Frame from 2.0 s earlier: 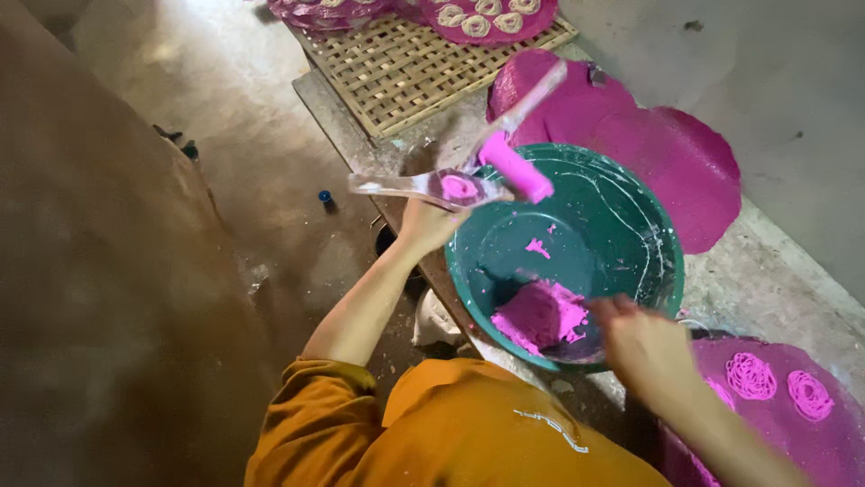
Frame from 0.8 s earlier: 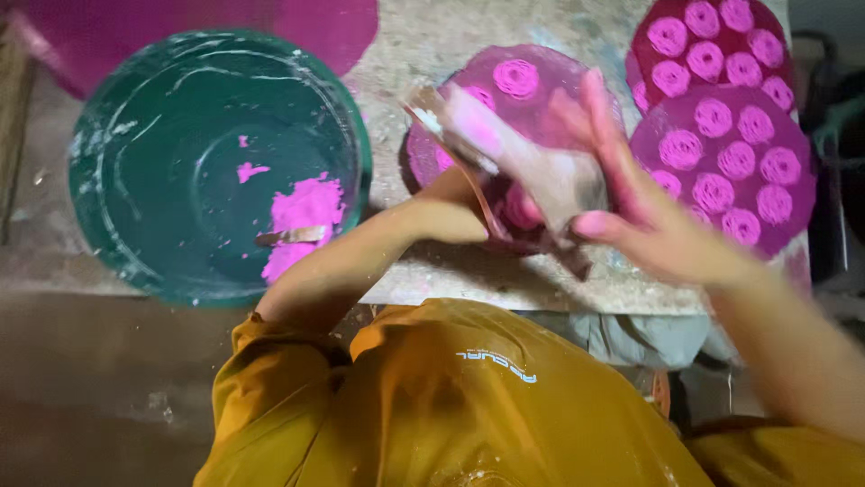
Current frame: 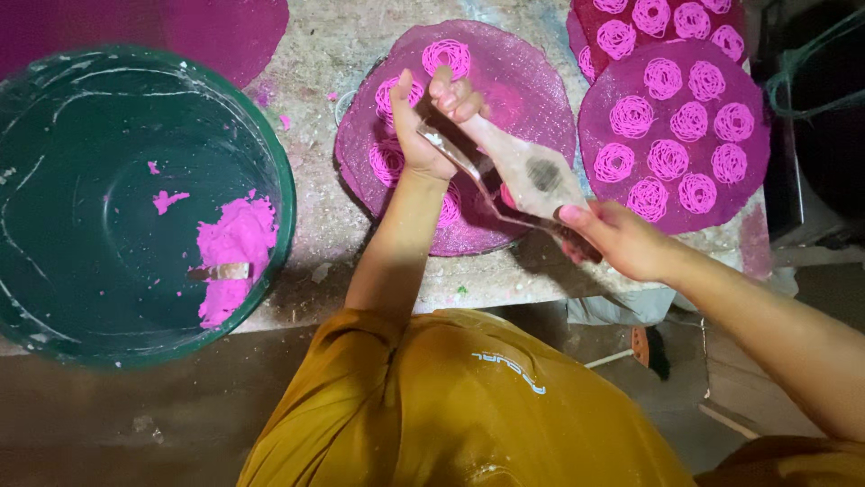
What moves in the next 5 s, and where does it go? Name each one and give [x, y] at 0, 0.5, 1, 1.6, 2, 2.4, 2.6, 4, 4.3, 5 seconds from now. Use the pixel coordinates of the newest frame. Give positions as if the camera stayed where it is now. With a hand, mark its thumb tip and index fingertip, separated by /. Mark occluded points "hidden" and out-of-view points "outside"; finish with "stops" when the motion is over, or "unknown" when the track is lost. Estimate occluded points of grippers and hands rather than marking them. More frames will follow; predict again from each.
wooden noodle press: [534, 176] [537, 179] [547, 163] [500, 148] [456, 108] [456, 100] [464, 81] [480, 54] [481, 35] [501, 26]
left hand: [403, 77]/[431, 101] [410, 75]/[438, 100] [462, 108]/[496, 134] [349, 52]/[415, 44] [315, 34]/[354, 62] [317, 28]/[353, 53] [331, 16]/[362, 36] outside/[391, 3] outside [426, 1]/[454, 44]
right hand: [570, 210]/[569, 246] [573, 207]/[581, 244] [585, 196]/[585, 222] [549, 161]/[538, 208] [495, 126]/[515, 162] [492, 116]/[508, 150] [504, 101]/[526, 130] [517, 70]/[528, 108] [519, 53]/[529, 84] [536, 45]/[547, 81]

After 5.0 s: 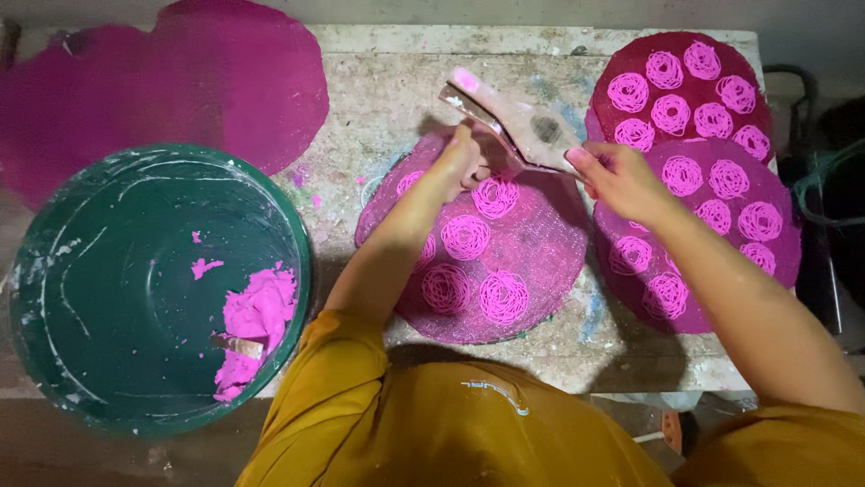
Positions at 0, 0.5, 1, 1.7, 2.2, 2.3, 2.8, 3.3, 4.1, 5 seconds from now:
wooden noodle press: [537, 133] [570, 116] [378, 469] [146, 361] [56, 348] [51, 358] [56, 362] [51, 348] [32, 309] [114, 296]
small flat dough knife: [238, 345] [238, 345] hidden hidden hidden hidden hidden [266, 327] [100, 282] [165, 281]
left hand: [468, 104]/[492, 138] [466, 169]/[478, 134] outside [140, 396]/[185, 373] [86, 348]/[35, 336] [80, 350]/[25, 339] [77, 346]/[5, 333] [83, 341]/[2, 326] [68, 316]/[6, 290] [121, 306]/[44, 268]
right hand: [570, 152]/[580, 181] [590, 160]/[595, 165] [438, 468]/[451, 397] [158, 291]/[103, 292] [242, 307]/[243, 300] [246, 282]/[252, 277] [258, 316]/[265, 311] [260, 334]/[267, 317] [96, 310]/[45, 292] [137, 312]/[143, 290]

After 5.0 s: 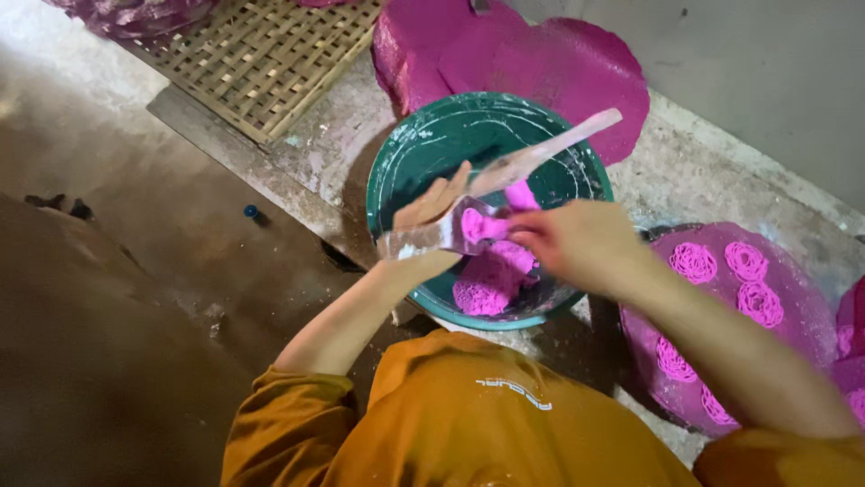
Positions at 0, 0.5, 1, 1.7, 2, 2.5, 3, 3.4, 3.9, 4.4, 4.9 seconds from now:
wooden noodle press: [480, 216] [465, 221] [387, 167] [669, 375] [684, 440] [825, 435] outside outside [831, 454] [794, 417] [801, 414]
small flat dough knife: [506, 227] [490, 236] [517, 254] [487, 294] stops
round pink mesh mat: [727, 327] [727, 327] [727, 327] [727, 327] [727, 327] [727, 327] [680, 329] [688, 342] [705, 353] stops
left hand: [473, 225]/[462, 169] [469, 243]/[475, 200] [399, 196]/[391, 172] [610, 390]/[628, 363] [665, 457]/[680, 423] [672, 365]/[682, 304] [586, 299]/[594, 261] [666, 250]/[658, 224] [772, 331]/[816, 322] [721, 288]/[741, 293] [731, 280]/[750, 290]
right hand: [525, 244]/[518, 228] [554, 259]/[544, 244] [553, 269]/[545, 260] [754, 417]/[757, 361] [711, 478]/[753, 463] outside/[746, 454] outside outside/[835, 471] outside [836, 474]/outside [836, 469]/outside

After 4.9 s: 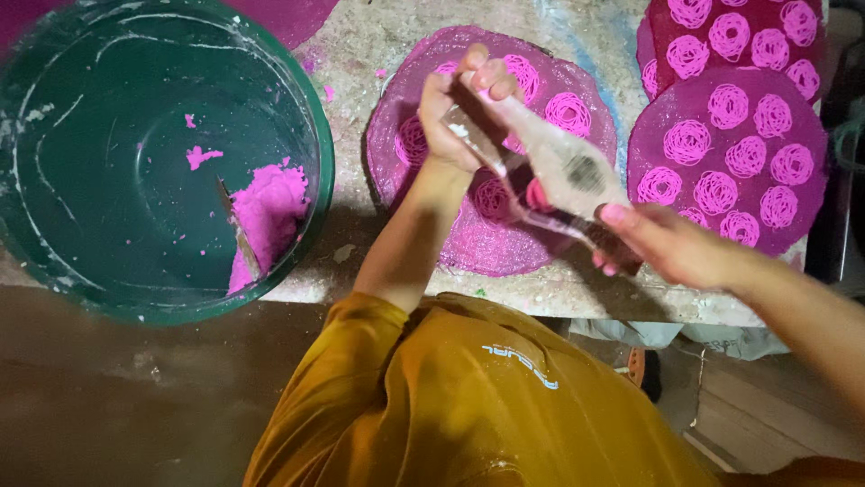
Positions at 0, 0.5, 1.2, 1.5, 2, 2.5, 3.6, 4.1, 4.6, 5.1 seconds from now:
wooden noodle press: [568, 176] [566, 150] [590, 255] [577, 226] [576, 224] [592, 206] [608, 187] [617, 180] [625, 155] [692, 197]
left hand: [449, 67]/[469, 68] [488, 91]/[523, 122] [482, 140]/[553, 122] [471, 106]/[500, 131] [470, 104]/[496, 131] [518, 139]/[544, 164] [512, 63]/[535, 102] [523, 63]/[540, 101] [567, 98]/[582, 144] [551, 176]/[573, 161]
right hand: [612, 211]/[596, 258] [613, 194]/[592, 228] [641, 271]/[580, 289] [619, 266]/[595, 292] [616, 261]/[602, 300] [636, 250]/[620, 284] [649, 218]/[644, 261] [660, 212]/[654, 243] [666, 199]/[652, 214] [700, 258]/[654, 251]

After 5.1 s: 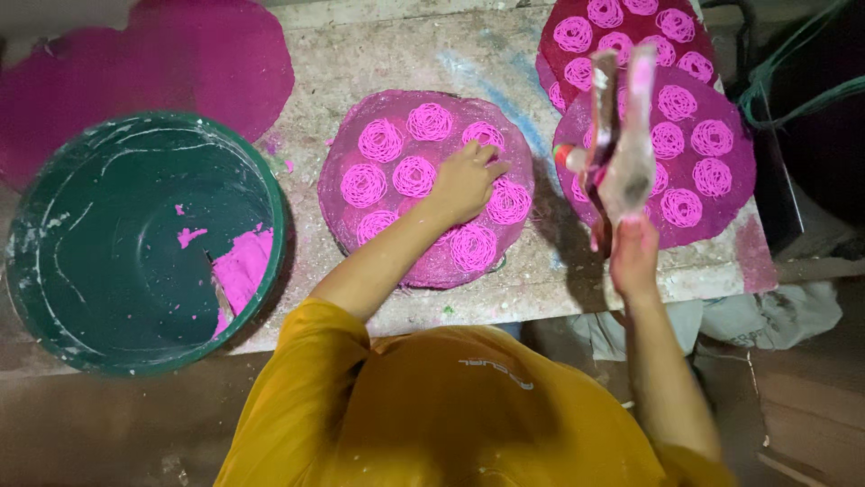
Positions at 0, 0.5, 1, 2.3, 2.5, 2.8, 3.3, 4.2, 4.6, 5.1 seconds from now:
wooden noodle press: [622, 173] [686, 257] [579, 305] [532, 290] [532, 290] [532, 290] [532, 290] [531, 284] [534, 279] [601, 309]
round pink mesh mat: [426, 187] [426, 187] [426, 187] [429, 175] [461, 157] [554, 78] [530, 37] [533, 58] stops
round pink mesh mat: [205, 65] [205, 65] [205, 65] [205, 65] [205, 65] [205, 65] [205, 65] [348, 19] [448, 97] [422, 163]
left hand: [491, 183]/[508, 167] [491, 190]/[508, 176] [378, 178]/[378, 140] [334, 185]/[305, 149] [358, 152]/[337, 110] [447, 63]/[433, 19] [399, 11]/outside [371, 30]/[363, 23] [320, 78]/[318, 67] [325, 155]/[310, 141]
right hand: [633, 219]/[601, 227] [687, 303]/[646, 274] [583, 342]/[620, 315] [510, 129]/[512, 129] [547, 99]/[550, 99] [650, 5]/outside outside [541, 316]/[556, 257] [563, 313]/[568, 277] [630, 350]/[632, 313]

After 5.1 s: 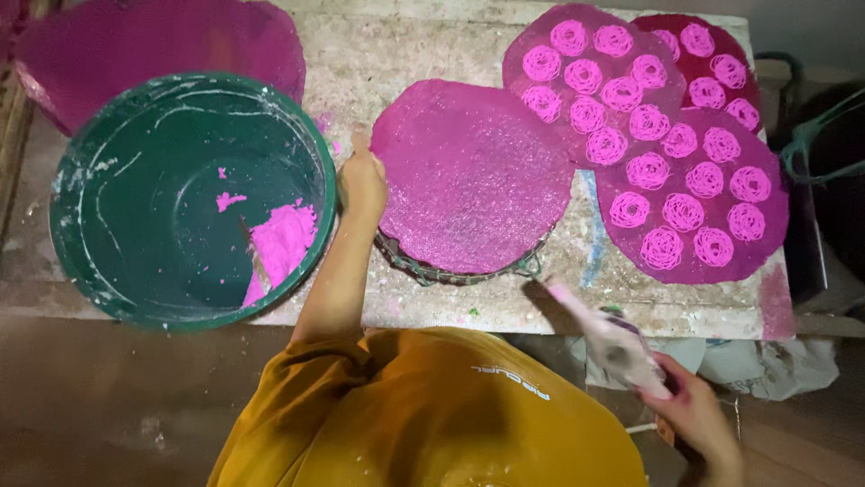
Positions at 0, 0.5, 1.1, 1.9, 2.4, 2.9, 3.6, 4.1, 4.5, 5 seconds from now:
wooden noodle press: [615, 346] [674, 276] [490, 223] [463, 215] [471, 194] [472, 170] [211, 370] [172, 243] [124, 218] [120, 228]
small flat dough knife: [254, 254] [254, 254] [254, 254] [254, 254] [254, 254] [254, 254] [254, 254] [254, 254] [255, 215] [258, 167]
left hand: [374, 152]/[362, 136] [383, 206]/[364, 194] [365, 149]/[396, 169] [343, 154]/[370, 176] [400, 163]/[437, 173] [407, 253]/[408, 209] [188, 407]/[223, 370] [210, 319]/[216, 296] [140, 231]/[98, 214] [137, 230]/[81, 212]
right hand: [639, 392]/[646, 355] [653, 327]/[654, 310] [524, 234]/[522, 277] [489, 228]/[508, 249] [500, 209]/[512, 227] [499, 192]/[497, 202] [271, 343]/[296, 306] [216, 155]/[183, 151] [290, 245]/[287, 234] [278, 179]/[275, 173]

